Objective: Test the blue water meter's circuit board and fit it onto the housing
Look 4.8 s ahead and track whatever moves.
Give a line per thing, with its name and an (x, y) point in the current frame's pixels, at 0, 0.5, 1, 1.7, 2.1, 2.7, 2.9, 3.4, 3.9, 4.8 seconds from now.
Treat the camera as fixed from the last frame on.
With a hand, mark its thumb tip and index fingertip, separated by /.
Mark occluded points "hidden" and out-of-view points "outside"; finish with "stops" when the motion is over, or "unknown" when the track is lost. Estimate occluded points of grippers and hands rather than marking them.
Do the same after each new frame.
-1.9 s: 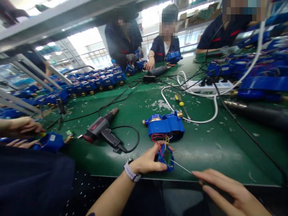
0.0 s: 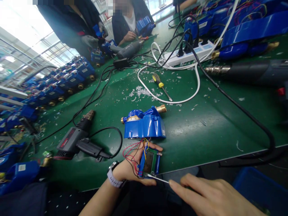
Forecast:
blue water meter housing with brass fittings: (144, 124) (144, 124) (144, 124) (144, 124) (144, 124) (144, 124) (144, 124) (144, 121) (144, 118) (146, 118)
LCD circuit board in blue tray: (150, 163) (149, 163) (151, 165) (148, 158) (148, 158) (148, 157) (148, 155) (146, 154) (145, 151) (146, 155)
left hand: (155, 191)/(156, 150) (154, 191)/(156, 150) (153, 199)/(156, 147) (156, 183)/(151, 143) (156, 187)/(151, 143) (158, 181)/(155, 145) (158, 177)/(153, 141) (159, 173)/(151, 137) (155, 175)/(150, 134) (153, 164)/(146, 140)

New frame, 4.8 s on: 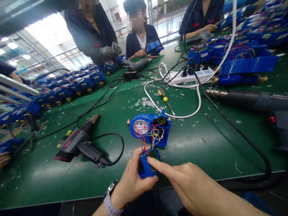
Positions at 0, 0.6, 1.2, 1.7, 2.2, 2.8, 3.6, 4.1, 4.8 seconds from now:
blue water meter housing with brass fittings: (150, 128) (150, 129) (149, 128) (149, 128) (149, 128) (149, 131) (147, 140) stops
LCD circuit board in blue tray: (148, 166) (147, 162) (141, 163) (137, 160) (139, 170) (159, 169) (166, 182) (164, 176) (162, 179)
long screwdriver with dark green handle: hidden hidden (154, 148) (160, 149) (157, 161) (169, 160) (206, 173) (195, 189) (179, 210)
left hand: (154, 176)/(148, 150) (145, 178)/(152, 153) (135, 180)/(147, 153) (128, 158)/(137, 143) (130, 171)/(139, 152) (149, 187)/(151, 154) (165, 207)/(177, 165) (167, 202)/(173, 160) (164, 208)/(173, 165)

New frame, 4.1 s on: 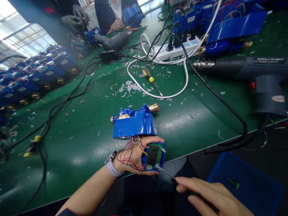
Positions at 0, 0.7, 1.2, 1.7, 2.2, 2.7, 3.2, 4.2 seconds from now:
long screwdriver with dark green handle: (183, 162) (170, 182) hidden hidden hidden hidden (168, 178) (172, 169)
left hand: (159, 177)/(162, 140) (157, 183)/(163, 145) (154, 185)/(161, 145) (156, 187)/(159, 144) (155, 188)/(159, 145) (155, 189)/(157, 143) (156, 181)/(158, 144) (156, 181)/(161, 141)

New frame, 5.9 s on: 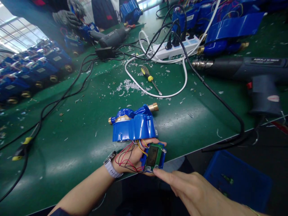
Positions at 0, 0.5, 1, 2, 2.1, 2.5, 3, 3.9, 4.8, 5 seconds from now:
LCD circuit board in blue tray: (154, 158) (155, 160) (154, 160) (151, 161) (151, 160) (149, 157) (146, 164) (125, 176) (128, 161) (129, 167)
long screwdriver with dark green handle: hidden hidden (166, 178) hidden hidden hidden (163, 191) (148, 189) (143, 165) (146, 162)
left hand: (157, 166)/(161, 143) (158, 184)/(162, 145) (156, 186)/(158, 144) (153, 178)/(157, 147) (152, 175)/(156, 147) (150, 171)/(155, 145) (148, 196)/(152, 140) (145, 189)/(118, 171) (140, 169)/(121, 147) (138, 175)/(124, 153)
right hand: (179, 189)/(152, 173) (186, 188)/(156, 179) (195, 187)/(161, 178) (185, 191)/(156, 178) (182, 188)/(154, 177) (176, 189)/(148, 173) (159, 191)/(144, 172) (145, 188)/(143, 169) (141, 168)/(135, 162) (149, 170)/(139, 162)

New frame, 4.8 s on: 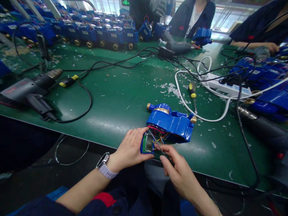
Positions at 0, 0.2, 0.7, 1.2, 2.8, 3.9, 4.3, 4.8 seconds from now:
LCD circuit board in blue tray: (148, 143) (147, 148) (140, 153) (141, 153) (139, 152) stops
long screwdriver with dark green handle: (164, 154) (171, 153) (164, 157) (161, 156) (160, 155) (159, 155) stops
left hand: (153, 156)/(149, 130) (150, 160)/(149, 136) (145, 168)/(143, 140) (144, 161)/(143, 139) (140, 161)/(145, 141) (140, 160)/(145, 141) (140, 161)/(145, 141) (139, 164)/(145, 139)
right hand: (162, 155)/(155, 148) (173, 161)/(164, 150) (176, 168)/(162, 159) (174, 172)/(160, 155) (178, 170)/(161, 159) (171, 165)/(156, 156) (170, 165)/(156, 154) (165, 161)/(153, 153)

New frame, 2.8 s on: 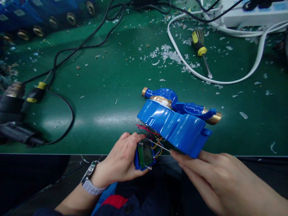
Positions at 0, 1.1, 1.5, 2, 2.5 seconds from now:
left hand: (149, 163)/(147, 139) (148, 162)/(148, 140) (148, 163)/(148, 140) (148, 168)/(146, 138) (150, 169)/(146, 139)
right hand: (200, 169)/(173, 158) (189, 164)/(166, 156) (188, 164)/(165, 152) (179, 159)/(162, 153) (193, 172)/(170, 159)

